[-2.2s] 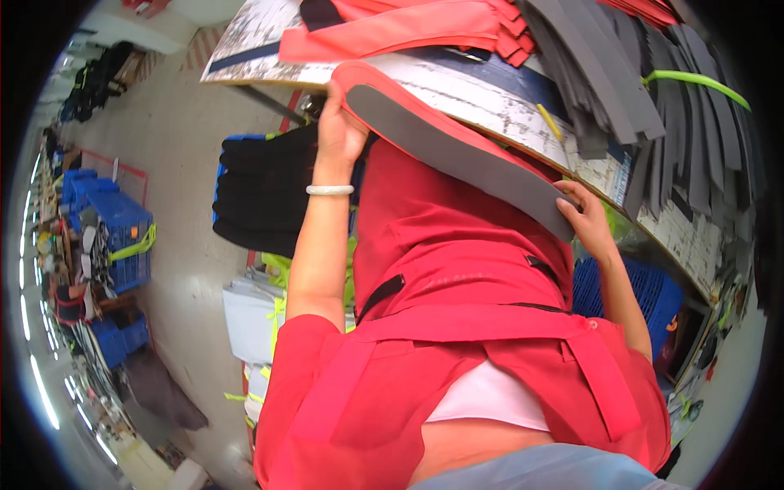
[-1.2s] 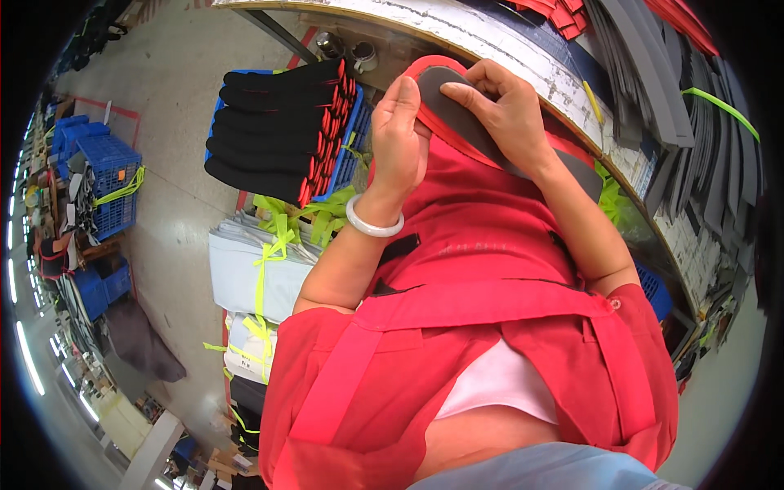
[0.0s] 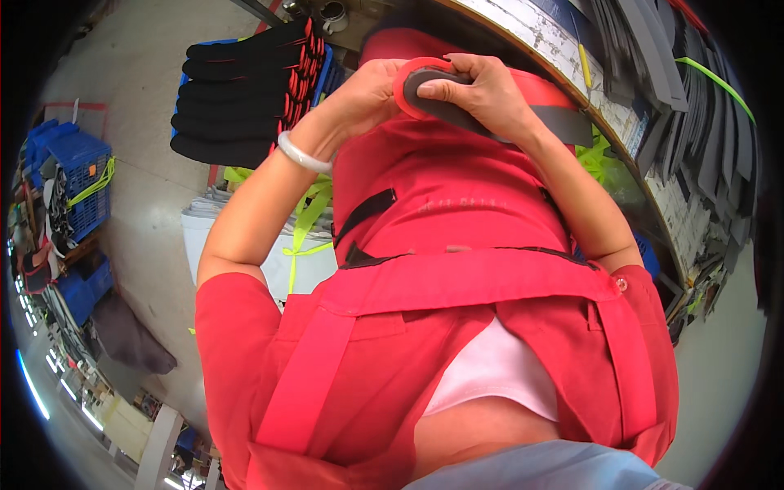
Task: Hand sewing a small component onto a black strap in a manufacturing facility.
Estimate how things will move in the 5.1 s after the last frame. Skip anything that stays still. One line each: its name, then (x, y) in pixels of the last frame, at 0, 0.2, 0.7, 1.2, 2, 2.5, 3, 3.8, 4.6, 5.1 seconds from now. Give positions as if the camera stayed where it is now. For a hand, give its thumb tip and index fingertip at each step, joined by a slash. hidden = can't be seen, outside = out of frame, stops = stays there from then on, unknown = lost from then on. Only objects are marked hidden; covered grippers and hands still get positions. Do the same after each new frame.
red and black fabric strap sleeve: (529, 89) (532, 87) (528, 89) (526, 84) outside (368, 16) (387, 21) (384, 13) (380, 12) (375, 23)
gray foam padding strip: (490, 130) (491, 125) (495, 133) (487, 129) (472, 101) (442, 99) (438, 77) (432, 81) (428, 89) (426, 94)
left hand: (428, 79)/(446, 75) (424, 77)/(440, 75) (422, 82)/(440, 82) (433, 70)/(434, 65) outside (382, 6)/(412, 3) (418, 8)/(443, 18) (423, 28)/(432, 30) (418, 27)/(422, 27) (400, 27)/(412, 30)
right hand: (420, 88)/(433, 83) (428, 90)/(441, 84) (427, 95)/(439, 93) (444, 80)/(449, 70) (442, 13)/outside (434, 96)/(419, 51) (447, 87)/(429, 59) (442, 85)/(427, 65) (430, 78)/(416, 61) (439, 102)/(419, 78)

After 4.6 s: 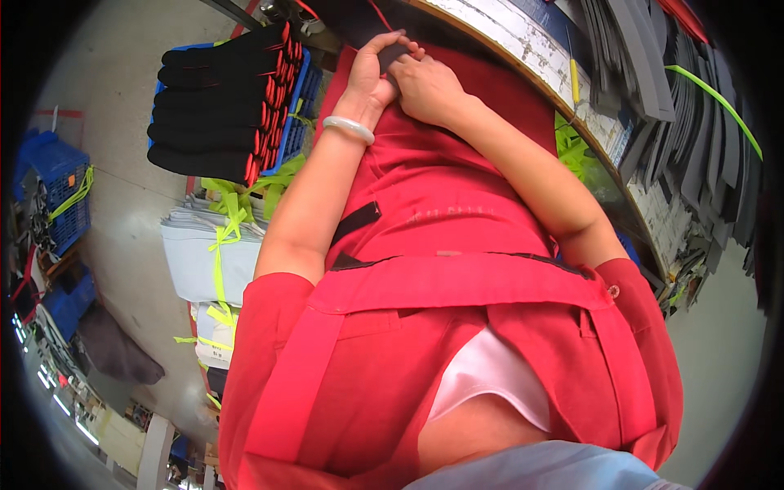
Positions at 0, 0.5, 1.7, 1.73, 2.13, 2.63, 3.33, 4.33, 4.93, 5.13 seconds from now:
red and black fabric strap sleeve: (355, 20) (349, 32) (355, 28) (352, 28) (339, 34) (345, 33) (348, 33) (350, 37) (347, 28) (343, 29)
gray foam padding strip: (406, 100) (403, 106) (395, 76) (397, 79) (400, 90) (453, 134) (393, 84) (402, 104) (392, 93) (402, 106)
left hand: (395, 35)/(400, 35) (376, 35)/(389, 38) (386, 31)/(410, 34) (381, 30)/(405, 32) (373, 30)/(384, 28) (378, 31)/(394, 30) (380, 29)/(395, 32) (386, 38)/(395, 36) (383, 40)/(392, 36) (376, 38)/(388, 32)
right hand: (407, 88)/(393, 70) (417, 114)/(396, 89) (411, 82)/(389, 61) (414, 86)/(393, 65) (412, 100)/(394, 81) (409, 89)/(393, 71) (410, 93)/(393, 72) (411, 112)/(392, 80) (408, 110)/(409, 99) (417, 119)/(405, 94)

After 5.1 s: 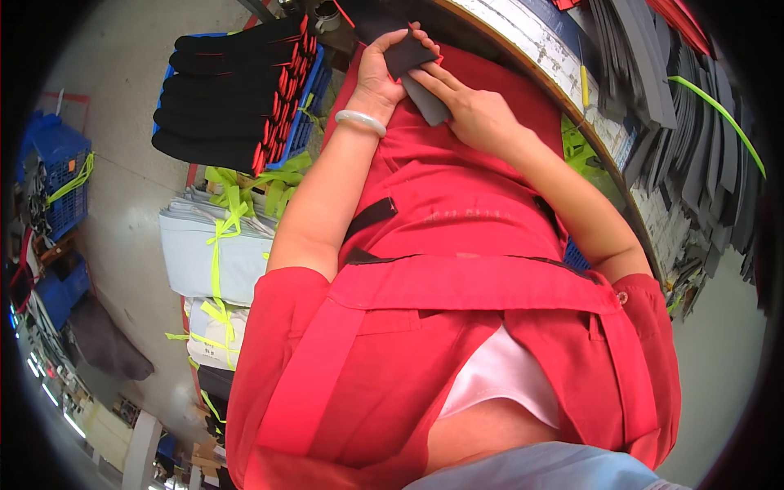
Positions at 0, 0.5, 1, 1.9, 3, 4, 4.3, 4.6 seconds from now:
red and black fabric strap sleeve: (374, 22) (371, 22) (370, 22) (446, 46) (303, 43) (302, 60) (308, 59) (299, 65)
gray foam padding strip: (424, 100) (416, 85) (407, 75) hidden hidden hidden hidden hidden
left hand: (404, 34)/(415, 30) (409, 33)/(422, 38) (410, 38)/(421, 41) (465, 155)/(464, 184) (366, 72)/(381, 74) (383, 67)/(384, 61) (383, 75)/(382, 68) (385, 81)/(377, 74)
right hand: (438, 113)/(428, 89) (432, 81)/(422, 74) (436, 80)/(410, 67) outside (404, 90)/(412, 73) (413, 75)/(411, 75) (400, 104)/(402, 116) (417, 112)/(424, 119)

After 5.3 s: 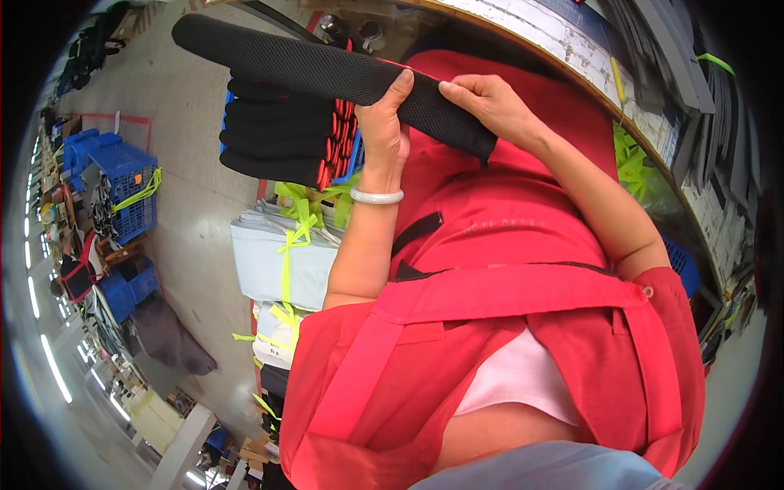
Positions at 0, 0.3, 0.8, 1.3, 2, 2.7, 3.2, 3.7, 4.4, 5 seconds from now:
red and black fabric strap sleeve: (337, 73) (354, 75) (351, 81) (351, 83) (330, 87) (368, 80) (419, 105) (342, 72) (315, 76) (315, 68)
left hand: (413, 77)/(394, 66) (406, 74)/(401, 68) (387, 74)/(383, 68) (400, 76)/(394, 72) (402, 78)/(389, 68) (409, 88)/(420, 87) (435, 130)/(436, 109) (383, 67)/(378, 61) (387, 76)/(378, 66) (407, 84)/(397, 82)
right hand: (441, 86)/(444, 102) (435, 81)/(444, 96) (447, 105)/(454, 122) (459, 99)/(446, 83) (463, 101)/(452, 104) (481, 86)/(486, 93) outside (410, 135)/(415, 136) (424, 118)/(431, 122) (428, 117)/(438, 131)

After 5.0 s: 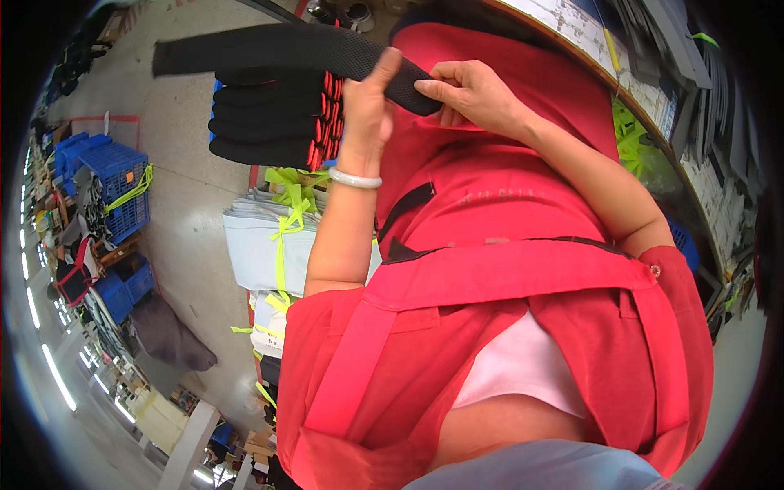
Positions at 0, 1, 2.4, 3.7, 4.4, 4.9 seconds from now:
red and black fabric strap sleeve: (300, 47) (380, 161) (409, 148) (376, 195) (380, 206) (384, 198)
left hand: (396, 59)/(385, 57) (423, 119)/(421, 112) (463, 71)/(465, 70) (472, 143)/(480, 128) (471, 139)/(475, 126) (459, 135)/(467, 123)
right hand: (418, 90)/(429, 105) (445, 91)/(446, 95) (595, 27)/(600, 11) (498, 123)/(505, 120) (492, 119)/(491, 118) (486, 119)/(489, 120)

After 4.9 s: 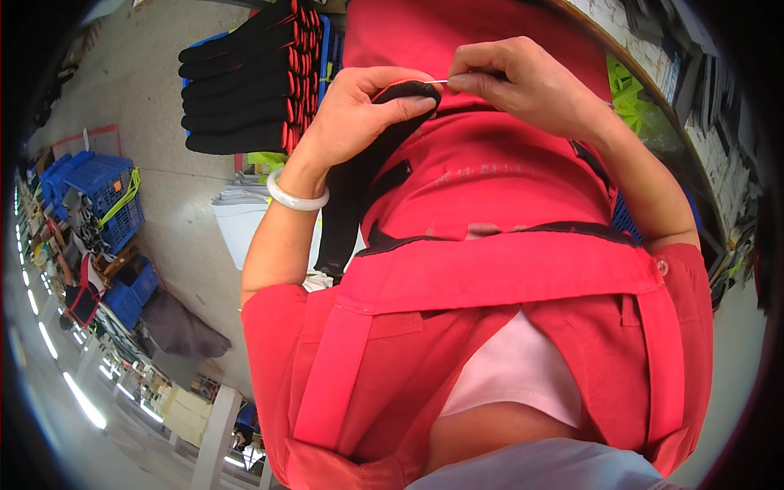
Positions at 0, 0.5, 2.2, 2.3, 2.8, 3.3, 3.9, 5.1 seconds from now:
red and black fabric strap sleeve: (350, 184) (347, 179) (357, 193) (358, 194) (358, 200) (364, 205) (363, 193) (360, 199)
long metal needle tool: (443, 81) (425, 54) (440, 89) (447, 93) (456, 96) (455, 105) (460, 97) (457, 103)
left hand: (427, 104)/(437, 89) (394, 89)/(406, 75) (431, 110)/(439, 96) (431, 107)/(438, 92) (449, 119)/(453, 107) (456, 128)/(460, 116) (446, 122)/(453, 111) (452, 126)/(458, 111)
right hand: (458, 84)/(463, 83) (435, 68)/(434, 78) (453, 96)/(453, 100) (454, 94)/(451, 111) (470, 95)/(474, 92) (463, 107)/(477, 120) (473, 97)/(477, 103) (468, 107)/(473, 104)

